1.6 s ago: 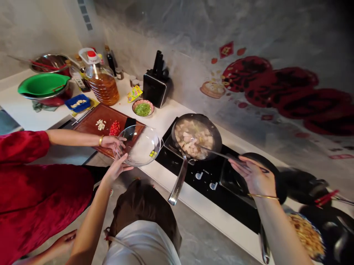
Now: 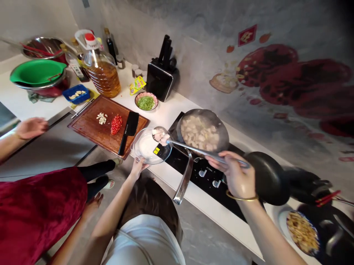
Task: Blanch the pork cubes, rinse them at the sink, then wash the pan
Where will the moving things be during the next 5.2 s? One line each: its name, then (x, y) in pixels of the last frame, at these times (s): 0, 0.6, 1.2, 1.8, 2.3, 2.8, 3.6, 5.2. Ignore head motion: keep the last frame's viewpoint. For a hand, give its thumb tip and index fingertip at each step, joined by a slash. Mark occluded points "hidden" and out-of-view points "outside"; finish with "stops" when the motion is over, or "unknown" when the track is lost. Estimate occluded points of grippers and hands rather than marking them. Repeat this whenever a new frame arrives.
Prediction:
long metal slotted spoon: (195, 149) (167, 152) (232, 139) (236, 152) (239, 154) (253, 149) (179, 151) (224, 163)
left hand: (146, 157)/(143, 158) (138, 157)/(138, 160) (147, 167)/(149, 172) (156, 173)/(157, 176) (162, 176)/(163, 179) (161, 176)/(162, 179) (169, 185)/(170, 189) (191, 182)/(187, 188)
right hand: (224, 154)/(220, 155) (185, 181)/(176, 181) (243, 160)/(236, 155) (256, 164)/(254, 164) (280, 154)/(278, 156) (299, 154)/(296, 154) (202, 159)/(196, 159) (248, 178)/(239, 176)

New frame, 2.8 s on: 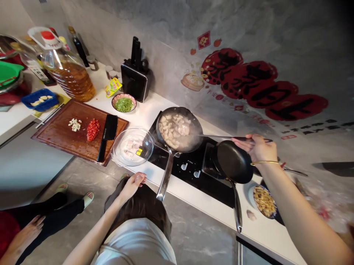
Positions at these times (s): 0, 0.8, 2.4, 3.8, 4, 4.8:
long metal slotted spoon: (218, 137) (155, 147) (195, 153) hidden (211, 126) (155, 149)
left hand: (144, 175)/(145, 177) (150, 182)/(153, 185) (171, 175)/(168, 181) (169, 174)/(167, 182) (166, 176)/(164, 184) (166, 180)/(164, 185)
right hand: (249, 136)/(247, 136) (175, 152)/(170, 152) (214, 162)/(208, 162) unknown

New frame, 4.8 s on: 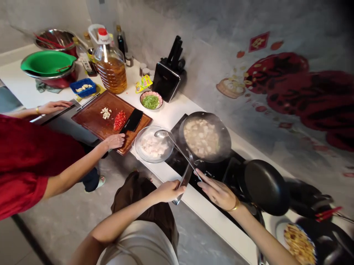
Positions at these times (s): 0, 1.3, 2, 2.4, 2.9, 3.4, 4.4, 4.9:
long metal slotted spoon: (180, 152) (239, 167) (233, 153) (244, 152) (258, 153) (187, 147) (178, 156) (172, 161)
dark pan with steel handle: (205, 138) (215, 141) (217, 141) (216, 141) (212, 140) (205, 135) (209, 139) (208, 138)
left hand: (186, 187)/(182, 192) (191, 182)/(187, 185) (192, 182)/(188, 185) (192, 182)/(188, 185) (193, 181)/(189, 185) (193, 179)/(187, 182) (193, 180)/(188, 184) (190, 182)/(190, 187)
right hand: (203, 188)/(196, 184) (275, 180)/(260, 179) (277, 152)/(267, 159) (301, 161)/(294, 161) (322, 156)/(312, 164) (215, 158)/(207, 158) (200, 198)/(199, 198) (190, 197)/(183, 192)

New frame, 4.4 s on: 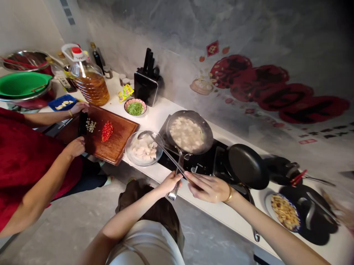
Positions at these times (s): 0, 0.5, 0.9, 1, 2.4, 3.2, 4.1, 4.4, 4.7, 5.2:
long metal slotted spoon: (166, 153) (162, 159) (158, 151) (159, 148) (216, 147) (203, 133) (231, 132) (223, 128) (186, 134) (167, 148)
right hand: (191, 186)/(190, 186) (183, 188)/(177, 185) (179, 179)/(172, 175) (180, 177)/(174, 176) (227, 160)/(223, 160) (227, 128)/(221, 134) (282, 134)/(278, 134) (271, 126)/(267, 127) (217, 124)/(212, 132) (186, 175)/(178, 170)

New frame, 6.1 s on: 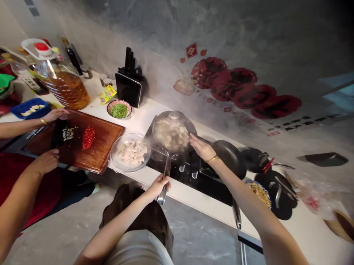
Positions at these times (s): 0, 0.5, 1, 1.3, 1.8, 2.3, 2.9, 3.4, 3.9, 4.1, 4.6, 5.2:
long metal slotted spoon: (185, 128) (191, 137) (186, 131) (186, 132) (194, 146) (197, 150) (207, 146) (180, 147) (159, 153) (176, 147) (191, 137) (208, 143)
right hand: (191, 144)/(187, 141) (198, 148)/(194, 145) (190, 139)/(192, 130) (194, 140)/(190, 135) (209, 138)/(202, 143) (219, 150)/(212, 150) (230, 146)/(223, 146) (203, 150)/(194, 147) (182, 177)/(175, 170) (198, 155)/(192, 151) (200, 148)/(196, 142) (223, 146)/(219, 144)

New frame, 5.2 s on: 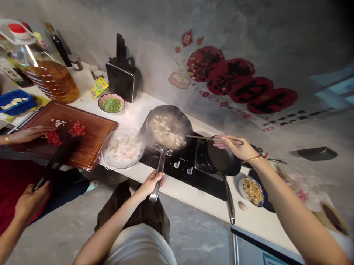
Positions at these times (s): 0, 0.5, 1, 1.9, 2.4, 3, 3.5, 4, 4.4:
long metal slotted spoon: (204, 138) (196, 142) (203, 131) (142, 153) (176, 124) (187, 132) (192, 140) (187, 144) (197, 137)
right hand: (218, 140)/(215, 138) (216, 138)/(210, 138) (227, 126)/(218, 129) (162, 171)/(152, 170) (190, 148)/(187, 140) (197, 142)/(192, 137) (208, 143)/(203, 142) (206, 138)/(201, 141) (219, 138)/(215, 137)

